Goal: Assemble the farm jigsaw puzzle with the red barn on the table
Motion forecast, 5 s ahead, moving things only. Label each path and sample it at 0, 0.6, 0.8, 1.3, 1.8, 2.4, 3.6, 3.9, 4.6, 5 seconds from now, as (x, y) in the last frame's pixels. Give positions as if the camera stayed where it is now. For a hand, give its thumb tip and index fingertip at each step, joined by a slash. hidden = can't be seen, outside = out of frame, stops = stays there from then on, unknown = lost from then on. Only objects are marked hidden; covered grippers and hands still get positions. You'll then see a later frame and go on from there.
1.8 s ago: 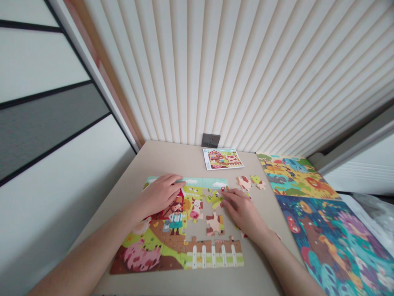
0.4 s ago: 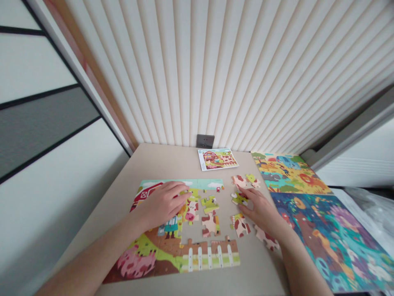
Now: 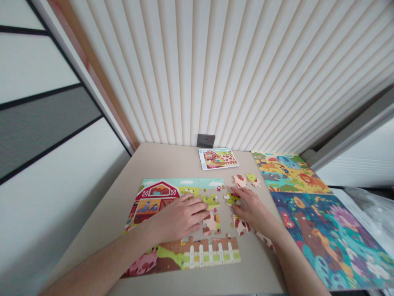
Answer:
green hill puzzle piece: (211, 201) (208, 198) (207, 198) (205, 196) stops
green puzzle piece with sheep: (231, 199) hidden hidden hidden hidden (222, 195) (216, 195) (215, 195) (218, 195) (218, 195)
left hand: (204, 227)/(212, 216) (198, 215)/(203, 207) (195, 210)/(198, 203) (197, 212)/(203, 204) (198, 212)/(204, 202) (194, 210)/(202, 201) (194, 211)/(203, 201) (195, 210)/(204, 201) (192, 209)/(202, 199) (174, 193)/(181, 189)
right hand: (236, 206)/(229, 188) (215, 209)/(211, 194) (215, 208)/(210, 194) (213, 202)/(207, 196) (212, 202)/(207, 201) (225, 202)/(221, 191) (219, 201)/(213, 195) (221, 203)/(213, 196) (238, 190)/(240, 189) (242, 192)/(239, 187)

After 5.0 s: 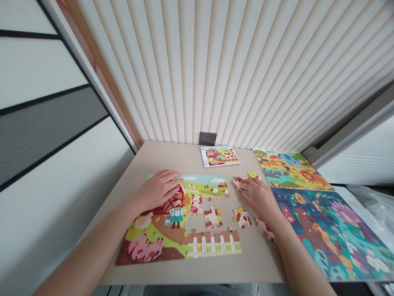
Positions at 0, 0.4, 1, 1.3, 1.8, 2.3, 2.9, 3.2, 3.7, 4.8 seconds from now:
cow puzzle piece with yellow corner: (212, 217) (212, 217) (212, 217) (212, 217) (212, 217) (212, 217) (212, 217) (212, 217) (212, 217) (223, 212)
pale cow puzzle piece with brown spots: (239, 184) (240, 185) (238, 187) (218, 203) (208, 206) (216, 200) (244, 183) stops
green and cream puzzle piece: (252, 174) (252, 174) (252, 174) (252, 174) (252, 174) (252, 174) (253, 176) (257, 176) (250, 197) (258, 202)
left hand: (177, 189)/(184, 185) (180, 200)/(190, 190) (180, 200)/(188, 191) (180, 201)/(188, 191) (186, 204)/(195, 197) (190, 215)/(199, 210) (189, 214)/(198, 210) (194, 222)/(206, 218) (201, 233)/(212, 226) (152, 235)/(164, 214)
right hand: (243, 188)/(240, 183) (220, 218)/(214, 207) (240, 191)/(237, 181) (226, 208)/(216, 197) (217, 215)/(209, 211) (225, 206)/(217, 195) (254, 179)/(253, 175) (258, 179)/(260, 172) (256, 205)/(252, 196) (231, 220)/(224, 210)

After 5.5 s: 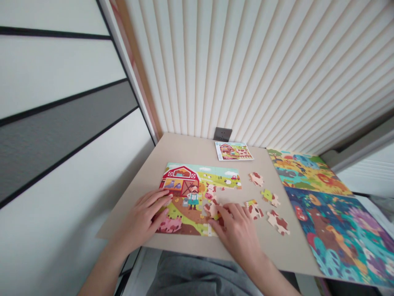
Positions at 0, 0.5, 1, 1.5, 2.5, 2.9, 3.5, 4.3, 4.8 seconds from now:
cow puzzle piece with yellow corner: (212, 210) (210, 211) (210, 213) (215, 209) (224, 195) (267, 185) (260, 187) stops
cow puzzle piece with green edge: (254, 210) (254, 210) (254, 210) (254, 210) (254, 210) (254, 210) (254, 209) (247, 208) (244, 204)
right hand: (212, 219)/(215, 210) (209, 218)/(214, 206) (210, 219)/(212, 205) (216, 217)/(218, 205) (234, 199)/(226, 195) (278, 186)/(272, 184) (260, 212)/(252, 199) (253, 212)/(248, 203) (253, 211)/(245, 201)

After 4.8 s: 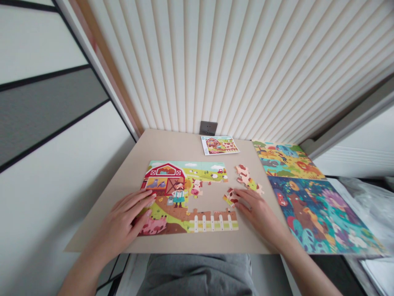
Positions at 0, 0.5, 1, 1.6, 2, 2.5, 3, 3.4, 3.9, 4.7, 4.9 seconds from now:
cow puzzle piece with yellow corner: (245, 179) (245, 179) (245, 179) (245, 179) (245, 179) (245, 179) (245, 179) (250, 173) (247, 161) (244, 162) (244, 162)
cow puzzle piece with green edge: (231, 197) (240, 201) (244, 201) (223, 199) (214, 201) (236, 192) (239, 190) stops
right hand: (239, 202)/(232, 193) (247, 196)/(240, 191) (243, 204)/(240, 191) (228, 196)/(227, 194) (219, 198)/(219, 197) (243, 190)/(240, 184) (255, 188)/(252, 180) (256, 180)/(255, 172) (252, 166)/(251, 159) (265, 217)/(262, 203) (265, 215)/(262, 200)

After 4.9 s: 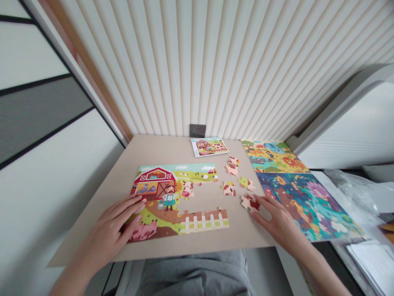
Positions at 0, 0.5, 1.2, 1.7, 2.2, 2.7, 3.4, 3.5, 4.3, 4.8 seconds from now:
cow puzzle piece with green edge: (229, 189) (229, 189) (229, 189) (229, 189) (229, 189) (229, 189) (228, 188) (228, 188) (204, 203) (202, 203)
cow puzzle piece with large brown patches: (250, 203) (196, 195) (186, 204) (189, 207) (198, 190) stops
right hand: (254, 210)/(251, 196) (201, 207)/(199, 190) (200, 209)/(190, 199) (201, 215)/(192, 201) (210, 196)/(200, 187) (208, 196)/(197, 190) (224, 195)/(213, 186) (232, 194)/(225, 185) (214, 205)/(209, 198) (211, 212)/(205, 197)

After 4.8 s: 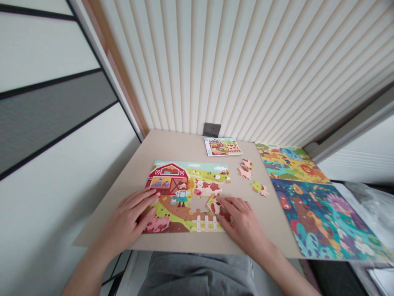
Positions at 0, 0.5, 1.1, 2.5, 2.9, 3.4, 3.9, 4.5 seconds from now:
cow puzzle piece with green edge: (214, 204) (229, 190) (227, 189) (225, 188) (225, 188) (225, 189) (227, 188) (229, 196)
left hand: (153, 211)/(160, 197) (154, 211)/(160, 197) (153, 212)/(159, 196) (152, 212)/(158, 197) (152, 212)/(159, 197) (156, 210)/(165, 196) (206, 200)/(217, 185) (207, 202)/(218, 186)
right hand: (222, 214)/(217, 198) (237, 196)/(233, 185) (234, 196)/(227, 184) (231, 196)/(224, 184) (231, 196)/(225, 182) (228, 197)/(223, 185) (227, 196)/(222, 186) (227, 196)/(220, 181)

